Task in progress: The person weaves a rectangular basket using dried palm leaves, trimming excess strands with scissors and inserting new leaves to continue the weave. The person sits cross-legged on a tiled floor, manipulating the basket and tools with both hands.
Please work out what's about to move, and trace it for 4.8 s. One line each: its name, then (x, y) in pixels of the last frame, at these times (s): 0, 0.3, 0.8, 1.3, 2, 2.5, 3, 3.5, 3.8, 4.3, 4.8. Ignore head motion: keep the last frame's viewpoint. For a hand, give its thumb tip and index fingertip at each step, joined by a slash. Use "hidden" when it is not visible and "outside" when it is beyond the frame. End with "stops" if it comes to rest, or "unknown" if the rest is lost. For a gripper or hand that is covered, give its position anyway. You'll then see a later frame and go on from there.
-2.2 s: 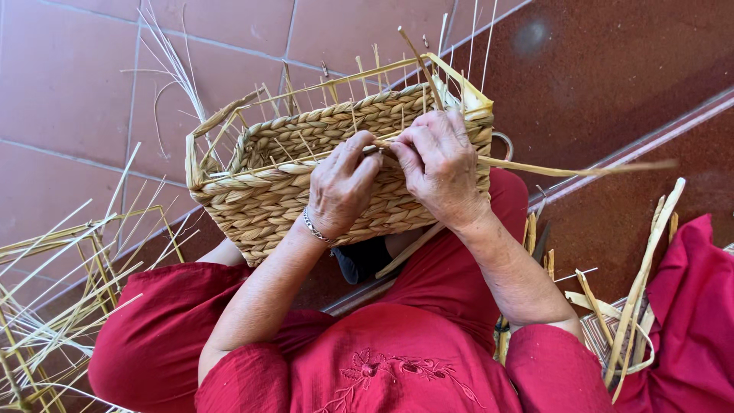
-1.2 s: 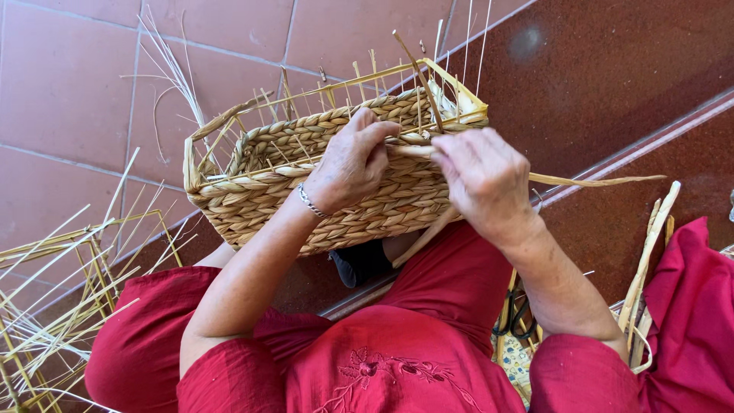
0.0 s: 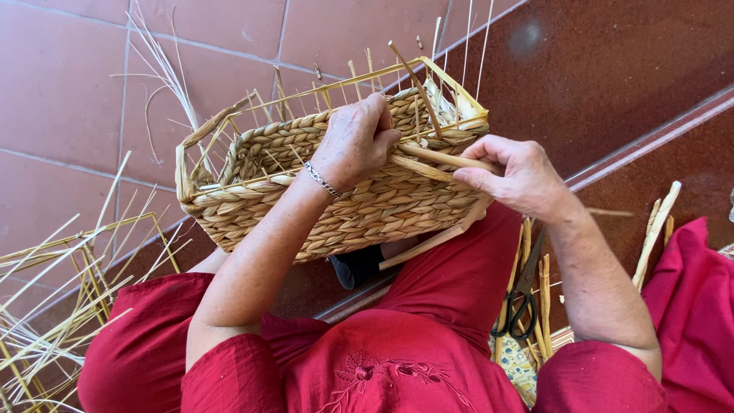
long thick dried palm leaf: (473, 212) (544, 183) (572, 128) (572, 139) (524, 160) (560, 171) (598, 147) (549, 113) (538, 135) (528, 151) (477, 147)
thin tapered dried palm leaf: (482, 186) (498, 190) (483, 187) (465, 176) (437, 160) (477, 175) (518, 190) (515, 187) (563, 205) (556, 188) (590, 133)
left hand: (394, 132)/(380, 125) (392, 126)/(377, 112) (393, 135)/(398, 120) (410, 167)/(417, 136) (407, 125)/(399, 108) (420, 134)/(428, 115) (435, 155)/(423, 139) (414, 155)/(418, 144) (417, 143)/(410, 140) (420, 122)/(417, 104) (452, 155)/(443, 134)
right hand: (462, 175)/(465, 165) (532, 186)/(525, 179) (516, 142)/(536, 136) (445, 147)/(447, 134) (447, 146)/(462, 146) (456, 157)/(462, 144) (473, 123)/(478, 118) (447, 129)/(468, 116) (435, 137)/(466, 140) (471, 164)/(479, 145) (477, 112)/(499, 116)

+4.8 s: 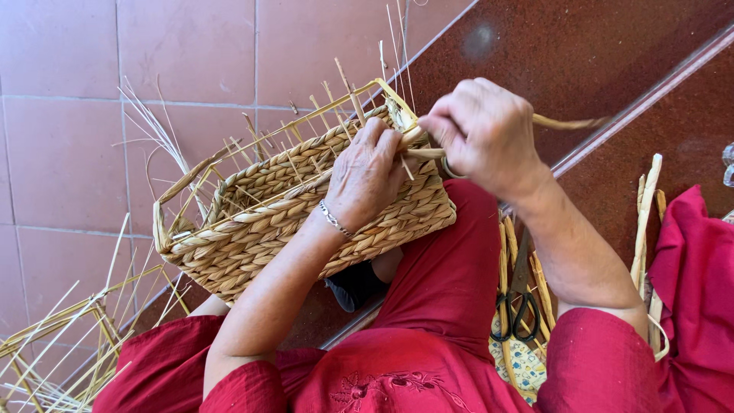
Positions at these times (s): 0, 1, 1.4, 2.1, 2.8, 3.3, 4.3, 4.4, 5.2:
rectangular woven basket: (305, 195) (303, 198) (288, 201) (288, 203) (286, 213) (289, 214) (290, 210) stops
long thick dried palm leaf: (430, 153) (426, 157) (483, 162) (520, 254) (489, 283) (463, 303) (402, 187) (368, 142) (303, 168)
thin tapered dried palm leaf: (533, 119) (460, 129) (474, 116) (463, 121) (407, 155) hidden hidden hidden (486, 171)
left hand: (411, 163)/(398, 145) (392, 137)/(382, 114) (380, 133)/(368, 121) (389, 139)/(385, 141) (390, 157)/(383, 151) (378, 100)/(390, 140) (300, 112)/(289, 100) (276, 108)/(256, 96) (355, 113)/(352, 109)
right hand: (418, 121)/(440, 120) (437, 144)/(459, 128) (508, 169)/(515, 162) (504, 171)/(528, 145) (398, 178)/(404, 166) (403, 180)/(408, 173) (395, 166)/(397, 132) (398, 169)/(404, 139) (408, 165)/(410, 133)

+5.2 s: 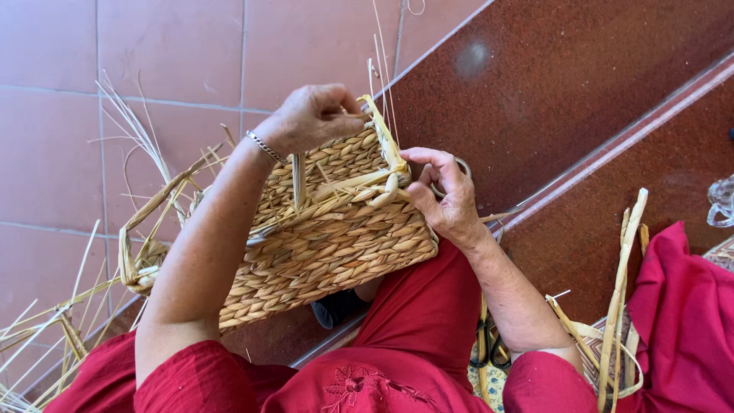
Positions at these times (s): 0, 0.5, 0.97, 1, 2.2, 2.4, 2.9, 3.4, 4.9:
rectangular woven basket: (287, 218) (290, 225) (292, 225) (292, 225) (295, 208) (294, 207) (299, 210) (273, 225) (268, 226)
long thick dried palm leaf: (299, 178) (310, 200) (408, 172) (408, 172) (461, 195) (521, 206) (533, 128) (524, 122) (428, 185)
thin tapered dried palm leaf: (487, 218) (487, 218) (487, 218) (487, 218) (453, 209) (457, 204) (470, 195) (438, 192) hidden
left hand: (357, 127)/(354, 122) (391, 176)/(393, 169) (405, 161)/(397, 165) (407, 158)/(399, 164) (395, 195)/(394, 190) (392, 188)/(388, 186) (390, 181)/(375, 187) (371, 182)/(367, 178) (377, 187)/(377, 150)
right hand: (407, 186)/(412, 155) (415, 175)/(410, 168) (420, 173)/(414, 163) (420, 172)/(415, 163) (553, 204)/(546, 208) (674, 217)/(662, 235) (701, 54)/(692, 56) (656, 48)/(661, 45) (410, 127)/(411, 126)

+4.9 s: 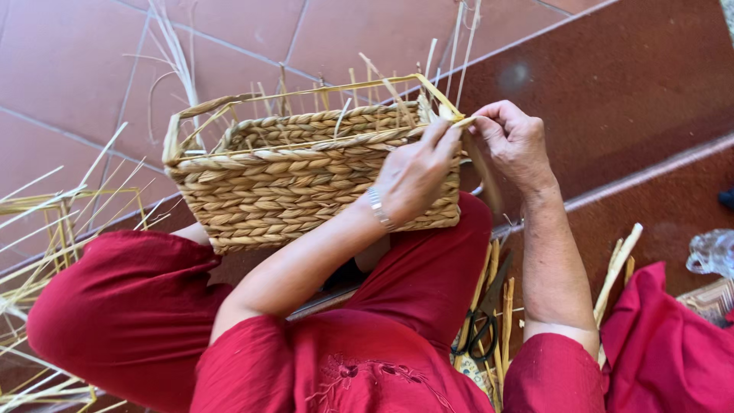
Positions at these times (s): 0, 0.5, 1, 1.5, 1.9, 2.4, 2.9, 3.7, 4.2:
rectangular woven basket: (315, 170) (309, 175) (315, 181) (304, 204) (295, 221) (316, 213) (339, 192) (356, 177) (362, 173)
long thick dried palm leaf: (484, 172) (471, 190) (396, 207) (297, 291) (319, 311) (332, 315) (348, 302) (417, 255) (354, 364)
thin tapered dried palm leaf: hidden hidden (387, 157) (284, 246) (365, 226) (364, 197) (386, 236) (391, 225) (447, 257)
left hand: (439, 160)/(454, 123) (462, 134)/(451, 134) (307, 129)/(302, 143) (215, 201)/(213, 187) (258, 219)/(256, 189) (276, 204)/(272, 190) (295, 175)/(285, 168) (328, 188)/(332, 179) (335, 186)/(342, 180)
right hand: (479, 115)/(478, 116) (466, 126)/(461, 127) (424, 162)/(433, 162) (322, 245)/(331, 244) (339, 210)/(338, 204) (373, 184)/(382, 174) (334, 212)/(348, 208) (407, 236)/(435, 222) (343, 267)/(353, 251)

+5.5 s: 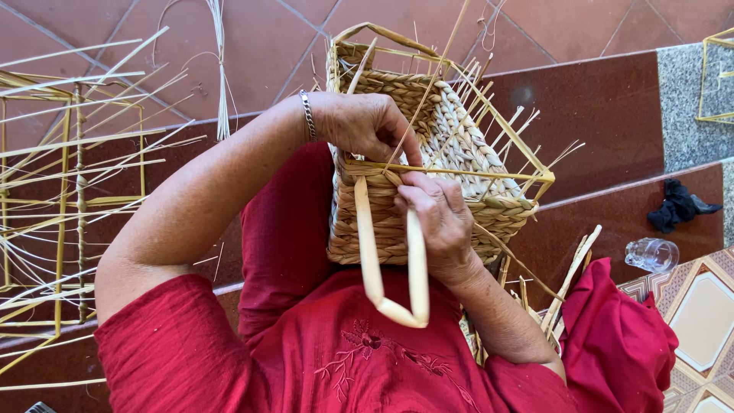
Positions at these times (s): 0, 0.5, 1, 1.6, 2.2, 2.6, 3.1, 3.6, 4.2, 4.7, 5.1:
rectangular woven basket: (430, 158) (423, 160) (420, 167) (419, 168) (421, 163) (420, 167) (424, 164) (433, 166) (443, 175) (456, 181) (458, 180)
black metal scissors: (479, 302) (479, 302) (479, 302) (479, 302) (479, 302) (479, 302) (479, 302) (479, 302) (479, 302) (479, 302) (492, 277)
long thick dried palm leaf: (407, 317) (419, 262) (397, 143) (364, 107) (452, 105) (470, 129) (507, 147) (446, 215) (512, 266) (436, 251) (447, 229)
thin straw stick: (434, 80) (434, 80) (434, 80) (434, 80) (434, 80) (434, 80) (434, 80) (434, 80) (434, 80) (449, 96) (460, 108)
left hand: (395, 168)/(417, 167) (379, 109)/(375, 112) (411, 57)/(398, 53) (378, 52)/(352, 39) (440, 138)/(424, 137) (456, 152)/(444, 153) (424, 167)/(434, 176) (384, 137)/(404, 117) (408, 188)/(399, 179) (393, 156)/(372, 163) (381, 122)/(379, 129)
right hand: (398, 197)/(408, 190) (381, 217)/(405, 206) (386, 209)/(394, 208) (392, 203)/(385, 197) (398, 205)/(392, 207) (393, 205)/(391, 209) (457, 197)/(471, 189) (461, 221)/(465, 218) (483, 270)/(507, 273) (495, 297)/(485, 299) (472, 302)/(482, 294)

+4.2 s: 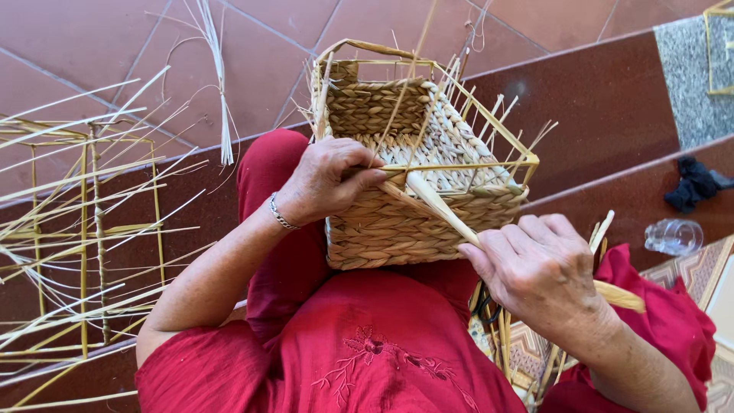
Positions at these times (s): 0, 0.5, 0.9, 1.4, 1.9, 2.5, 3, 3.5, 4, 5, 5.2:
rectangular woven basket: (419, 161) (437, 165) (436, 163) (433, 167) (408, 169) (402, 165) (401, 161) (383, 168) (389, 167) (403, 167) (403, 167)
black metal scissors: (487, 305) (487, 305) (504, 261) (548, 297) (477, 237) (451, 215) (453, 217) (407, 193) (409, 199) (485, 228) (542, 183)
long thick dried palm leaf: (487, 243) (430, 238) (440, 215) stops
thin straw stick: (409, 78) (406, 88) (404, 95) (400, 104) (411, 113) (387, 91) (311, 88) (312, 105) (316, 95) (356, 149) (369, 165)
left hand: (383, 177)/(374, 169) (366, 147)/(348, 158) (347, 116)/(349, 122) (365, 144)/(363, 115) (412, 141)/(405, 135) (410, 141)/(406, 132) (357, 112)/(355, 107) (361, 114)/(354, 113) (364, 91)/(352, 91) (221, 5)/(249, 13) (351, 87)/(369, 83)
right hand: (461, 250)/(485, 252) (498, 279)/(488, 282) (486, 288)/(496, 278) (543, 309)/(543, 297) (465, 273)/(502, 220) (451, 249)/(470, 195) (453, 260)/(475, 202) (412, 238)/(423, 175) (412, 241)/(423, 175) (458, 245)/(476, 182) (470, 230)/(507, 184)

